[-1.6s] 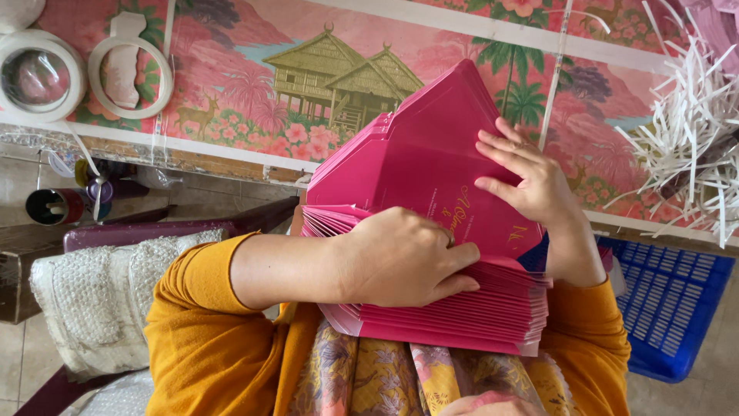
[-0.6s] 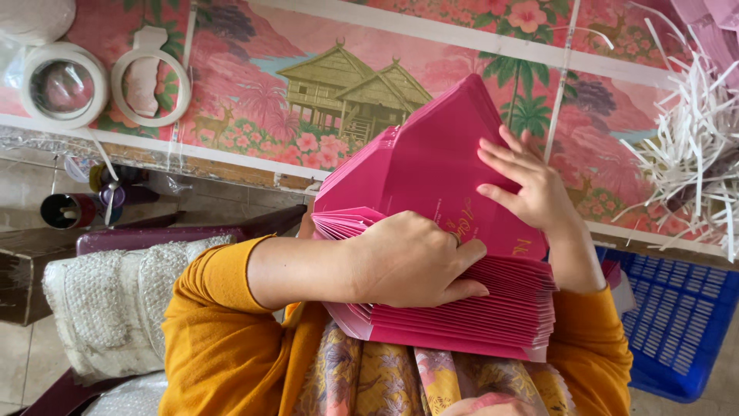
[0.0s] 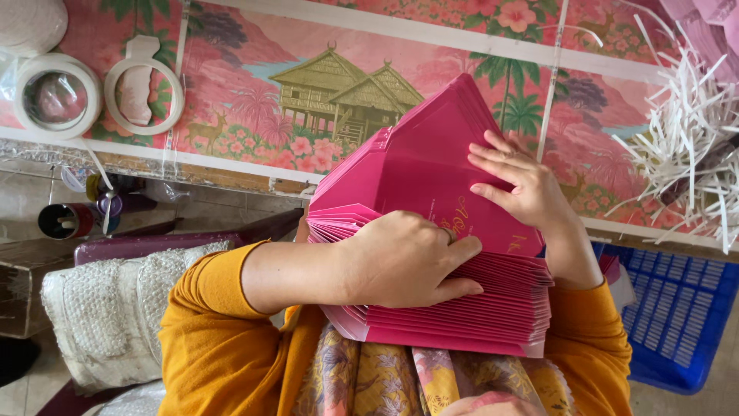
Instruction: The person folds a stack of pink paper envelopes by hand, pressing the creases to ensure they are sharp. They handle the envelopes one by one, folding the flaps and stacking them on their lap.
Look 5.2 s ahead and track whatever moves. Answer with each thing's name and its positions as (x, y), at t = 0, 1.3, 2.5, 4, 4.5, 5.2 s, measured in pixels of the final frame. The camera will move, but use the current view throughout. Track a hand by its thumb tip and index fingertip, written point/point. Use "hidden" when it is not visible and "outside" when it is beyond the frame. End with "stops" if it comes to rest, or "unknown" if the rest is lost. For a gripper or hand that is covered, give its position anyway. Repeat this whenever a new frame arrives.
left hand: (476, 290)/(473, 245) (486, 290)/(496, 242) (468, 295)/(473, 238) (470, 295)/(468, 234) (473, 290)/(477, 232) (480, 296)/(496, 232)
right hand: (467, 190)/(467, 159) (521, 211)/(490, 189) (466, 201)/(466, 175) (465, 198)/(460, 163) (489, 214)/(471, 197) (507, 173)/(478, 131)

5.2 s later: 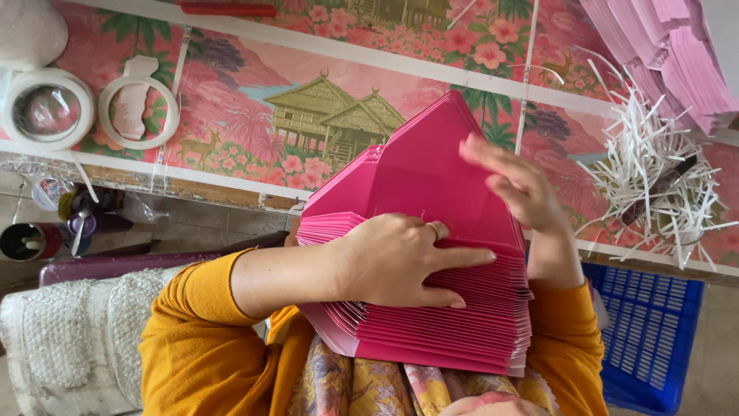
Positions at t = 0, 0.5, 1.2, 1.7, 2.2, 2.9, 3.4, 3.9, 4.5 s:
left hand: (465, 303)/(478, 245) (463, 301)/(472, 241) (458, 308)/(464, 238) (458, 300)/(458, 236) (459, 302)/(467, 241) (461, 303)/(464, 240) (459, 297)/(459, 239) (459, 308)/(454, 249) (459, 305)/(457, 246)
right hand: (487, 192)/(460, 155) (496, 198)/(465, 174) (442, 214)/(442, 174) (444, 212)/(444, 169) (475, 231)/(466, 220) (461, 224)/(452, 213) (442, 220)/(442, 182) (447, 219)/(445, 176) (442, 227)/(440, 181)

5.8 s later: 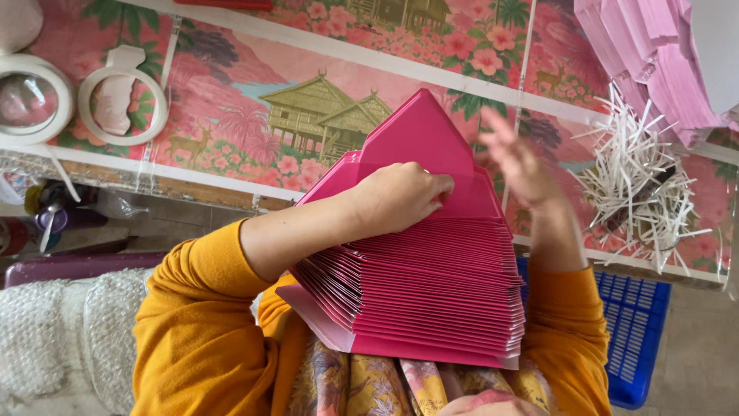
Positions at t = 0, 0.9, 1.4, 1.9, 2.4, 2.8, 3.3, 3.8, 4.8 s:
stack of pink envelopes: (410, 237) (415, 267) (419, 257) (418, 249) (418, 253) stops
left hand: (437, 207)/(443, 192) (456, 252)/(466, 203) (458, 248)/(438, 244) (454, 252)/(444, 227) (453, 256)/(475, 232) (452, 255)/(469, 239) (450, 250)/(469, 229) (448, 245)/(451, 233) (446, 245)/(460, 221)
right hand: (498, 143)/(491, 109) (492, 203)/(480, 177) (451, 203)/(461, 158) (495, 204)/(472, 188) (506, 203)/(473, 186) (470, 221)/(456, 205) (483, 217)/(462, 205) (442, 211)/(447, 160) (467, 191)/(458, 164)

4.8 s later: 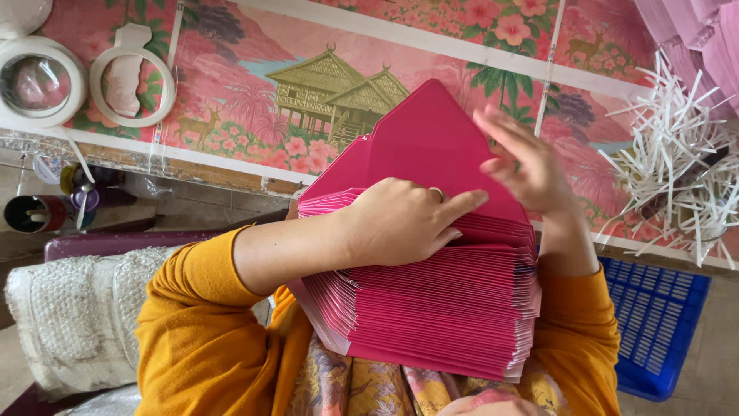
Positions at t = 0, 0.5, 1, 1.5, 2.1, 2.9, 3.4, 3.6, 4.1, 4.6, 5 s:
stack of pink envelopes: (420, 238) (424, 237) (421, 244) (421, 236) (421, 255) (422, 251) (421, 278) (419, 274) (419, 248) (426, 220) (414, 221)
left hand: (455, 231)/(471, 206) (458, 237)/(475, 206) (456, 233)/(462, 215) (456, 228)/(462, 208) (458, 238)/(476, 210) (458, 251)/(490, 224) (462, 228)/(468, 189) (474, 211)/(448, 197) (431, 357)/(479, 290) (457, 248)/(450, 146) (448, 220)/(436, 165)
right hand: (481, 173)/(471, 143) (482, 172)/(473, 136) (449, 187)/(453, 140) (490, 147)/(496, 109) (501, 172)/(501, 150) (514, 152)/(508, 142) (537, 202)/(515, 174) (537, 247)/(539, 170) (477, 176)/(459, 149) (483, 181)/(462, 149) (458, 160)/(467, 168)

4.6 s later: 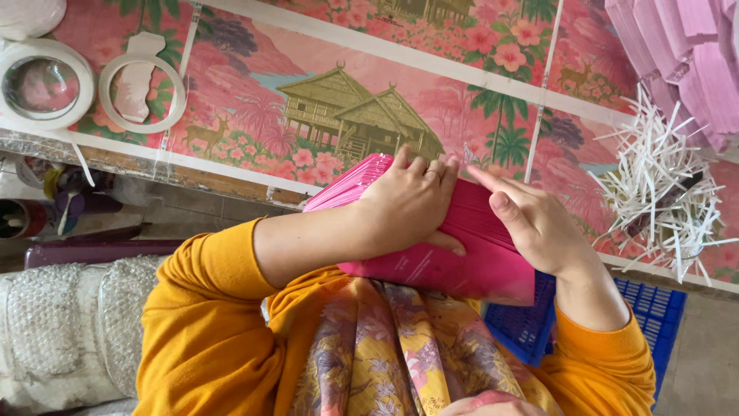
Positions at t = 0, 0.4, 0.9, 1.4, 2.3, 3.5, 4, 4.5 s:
stack of pink envelopes: (430, 231) (416, 232) (420, 239) (571, 109) (490, 142) (451, 232) (439, 236) (425, 232)
left hand: (459, 260)/(454, 161) (449, 233)/(438, 179) (426, 220)/(419, 173) (392, 173)/(371, 85) (393, 188)/(353, 122) (490, 246)/(518, 213) (499, 252)/(509, 223) (517, 264)/(508, 247)
right hand: (488, 195)/(467, 165) (460, 175)/(467, 183) (451, 234)/(470, 190) (600, 175)/(647, 120) (532, 232)/(618, 185) (561, 230)/(547, 219) (560, 213)/(560, 205) (573, 207)/(569, 197)

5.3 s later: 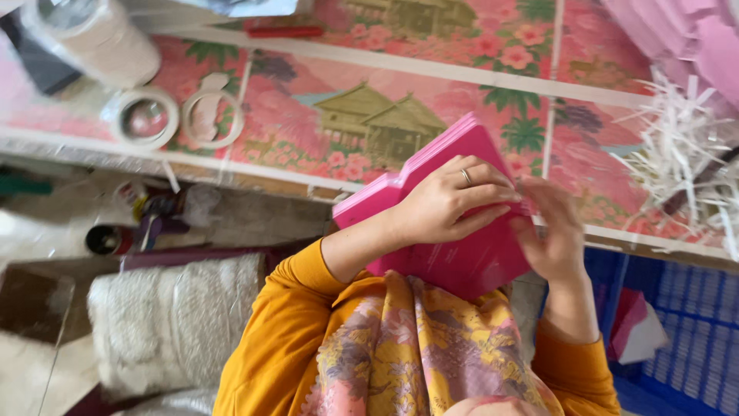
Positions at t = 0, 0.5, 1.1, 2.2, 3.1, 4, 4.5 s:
stack of pink envelopes: (441, 214) (425, 217) (425, 231) (437, 221) (436, 216) (436, 216) (431, 223)
left hand: (511, 216)/(515, 203) (458, 263)/(467, 242) (450, 315)/(480, 306) (450, 325)/(475, 296) (449, 323)/(478, 301) (452, 329)/(492, 288) (450, 335)/(476, 295)
right hand: (514, 208)/(523, 186) (486, 254)/(479, 252) (502, 248)/(487, 237) (480, 265)/(480, 249) (499, 256)/(485, 246) (494, 224)/(493, 208) (478, 223)/(479, 202)

